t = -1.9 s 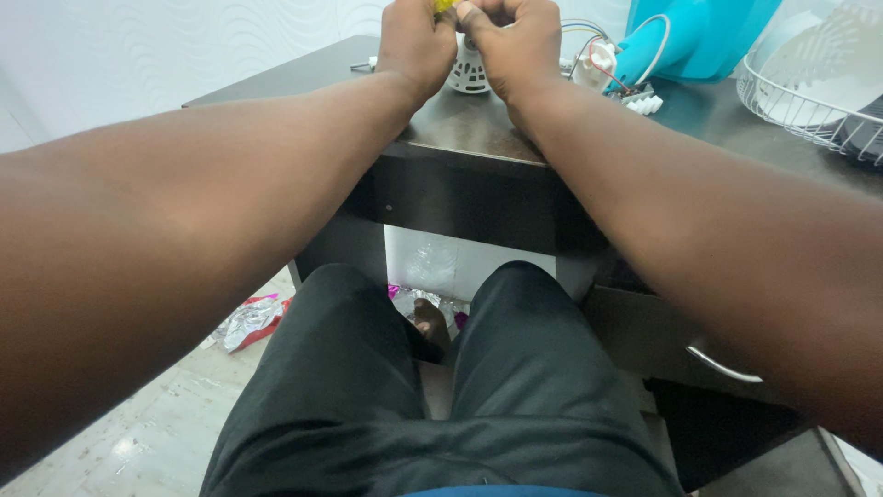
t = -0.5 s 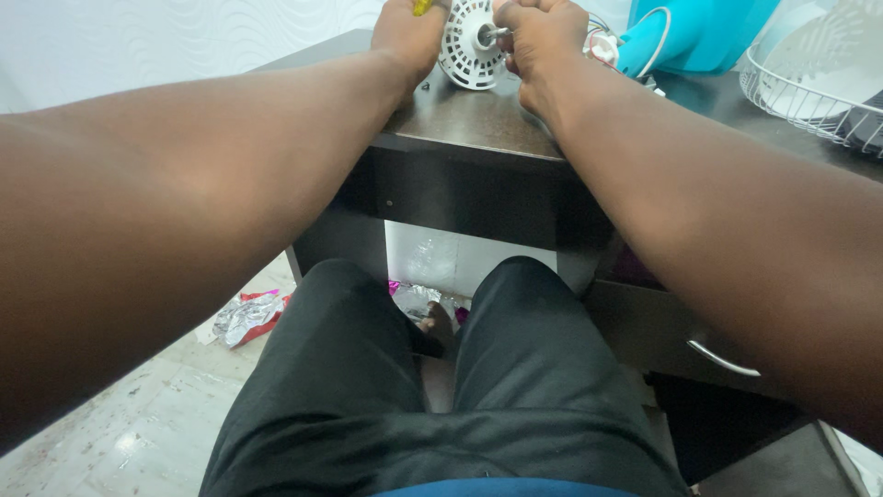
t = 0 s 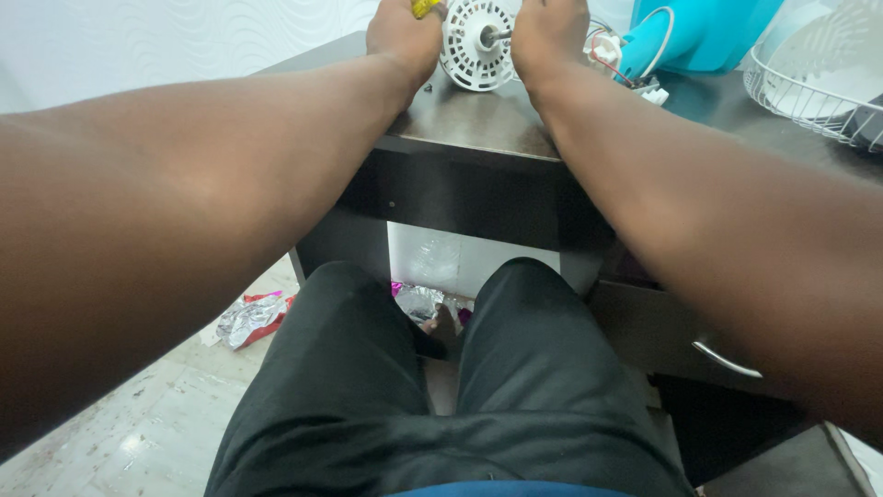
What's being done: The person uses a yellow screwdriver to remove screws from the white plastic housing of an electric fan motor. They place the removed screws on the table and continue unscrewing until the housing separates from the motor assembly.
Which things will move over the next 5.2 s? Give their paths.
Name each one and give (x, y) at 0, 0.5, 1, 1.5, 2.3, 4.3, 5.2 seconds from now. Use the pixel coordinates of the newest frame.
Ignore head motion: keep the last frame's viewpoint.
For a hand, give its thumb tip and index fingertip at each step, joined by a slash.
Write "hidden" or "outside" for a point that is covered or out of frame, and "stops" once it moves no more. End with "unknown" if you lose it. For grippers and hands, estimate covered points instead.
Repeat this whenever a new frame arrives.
yellow screwdriver: (424, 7) (424, 10) (422, 8) (419, 9) hidden (457, 14) (510, 6)
left hand: (437, 8)/(421, 8) (440, 11)/(430, 13) (448, 15)/(448, 17) (448, 14)/(453, 27) (445, 16)/(452, 41) unknown

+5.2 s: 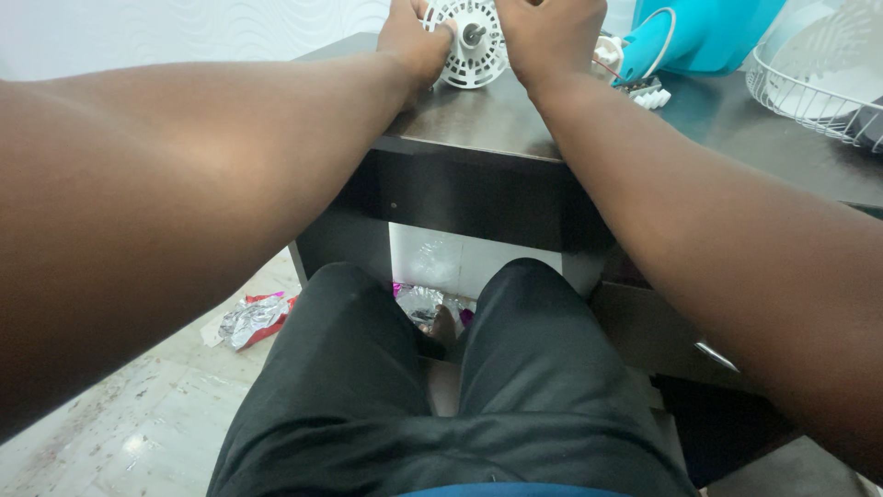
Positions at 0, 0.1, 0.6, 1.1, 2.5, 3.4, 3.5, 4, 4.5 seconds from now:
left hand: (452, 23)/(431, 11) (450, 27)/(428, 9) (454, 26)/(442, 5) (453, 25)/(441, 2) (449, 24)/(439, 5) (454, 26)/(448, 4) stops
right hand: outside outside/(515, 0) outside/(509, 5) outside outside/(508, 3) outside/(516, 8) outside/(521, 2) outside/(507, 8) outside/(503, 4)

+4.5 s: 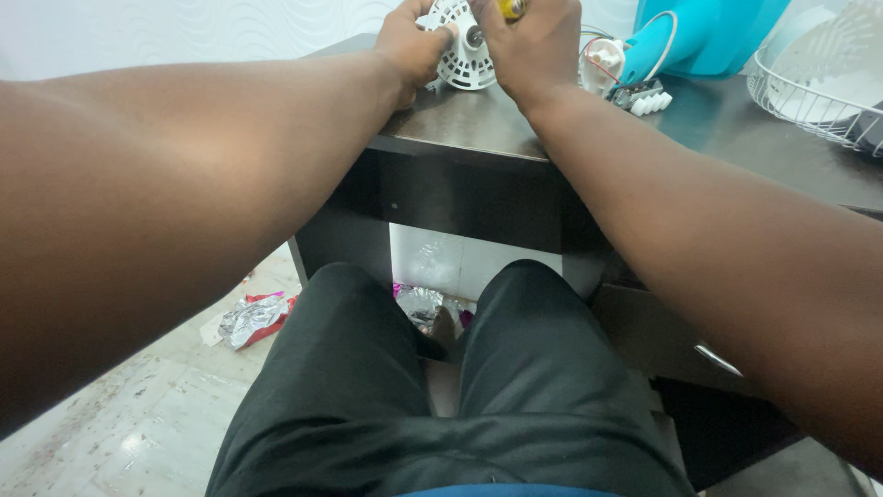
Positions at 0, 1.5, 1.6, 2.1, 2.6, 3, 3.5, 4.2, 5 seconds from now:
right hand: outside/(503, 5) outside/(504, 3) outside/(502, 14) outside/(522, 1) outside/(513, 7) outside/(511, 3) outside/(516, 10) outside/(520, 7) (484, 1)/(509, 14)

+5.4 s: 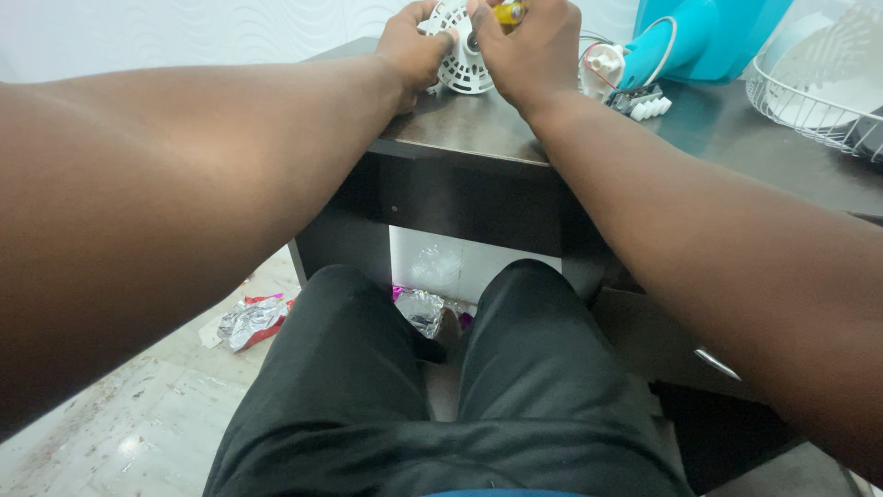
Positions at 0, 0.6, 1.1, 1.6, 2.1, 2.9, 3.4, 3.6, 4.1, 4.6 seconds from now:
right hand: (476, 7)/(494, 10) outside/(519, 8) outside/(504, 16) (478, 11)/(495, 11) outside/(511, 5) outside outside/(522, 4) outside/(514, 1) (490, 0)/(507, 9) (483, 6)/(501, 20)

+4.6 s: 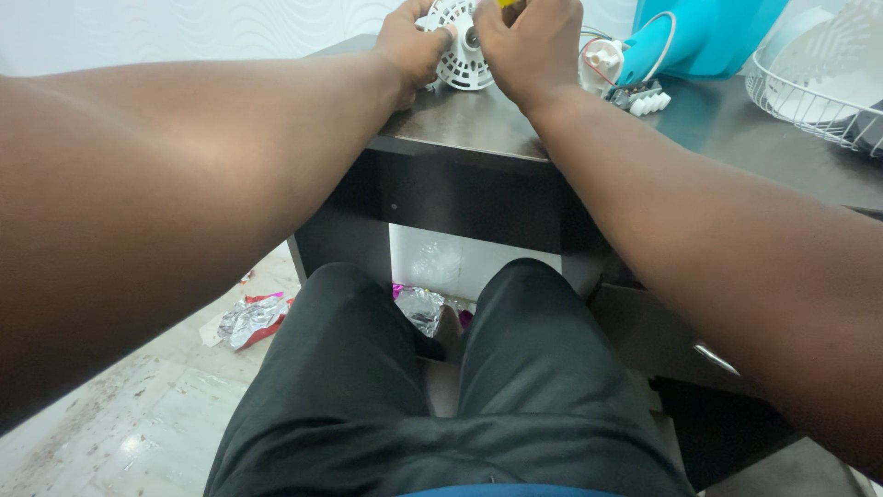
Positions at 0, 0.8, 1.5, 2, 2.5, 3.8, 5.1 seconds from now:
yellow screwdriver: (508, 4) outside outside outside stops
right hand: (483, 2)/(501, 16) outside (486, 4)/(500, 1) (489, 0)/(514, 18) (490, 8)/(504, 5) outside (493, 8)/(507, 1)

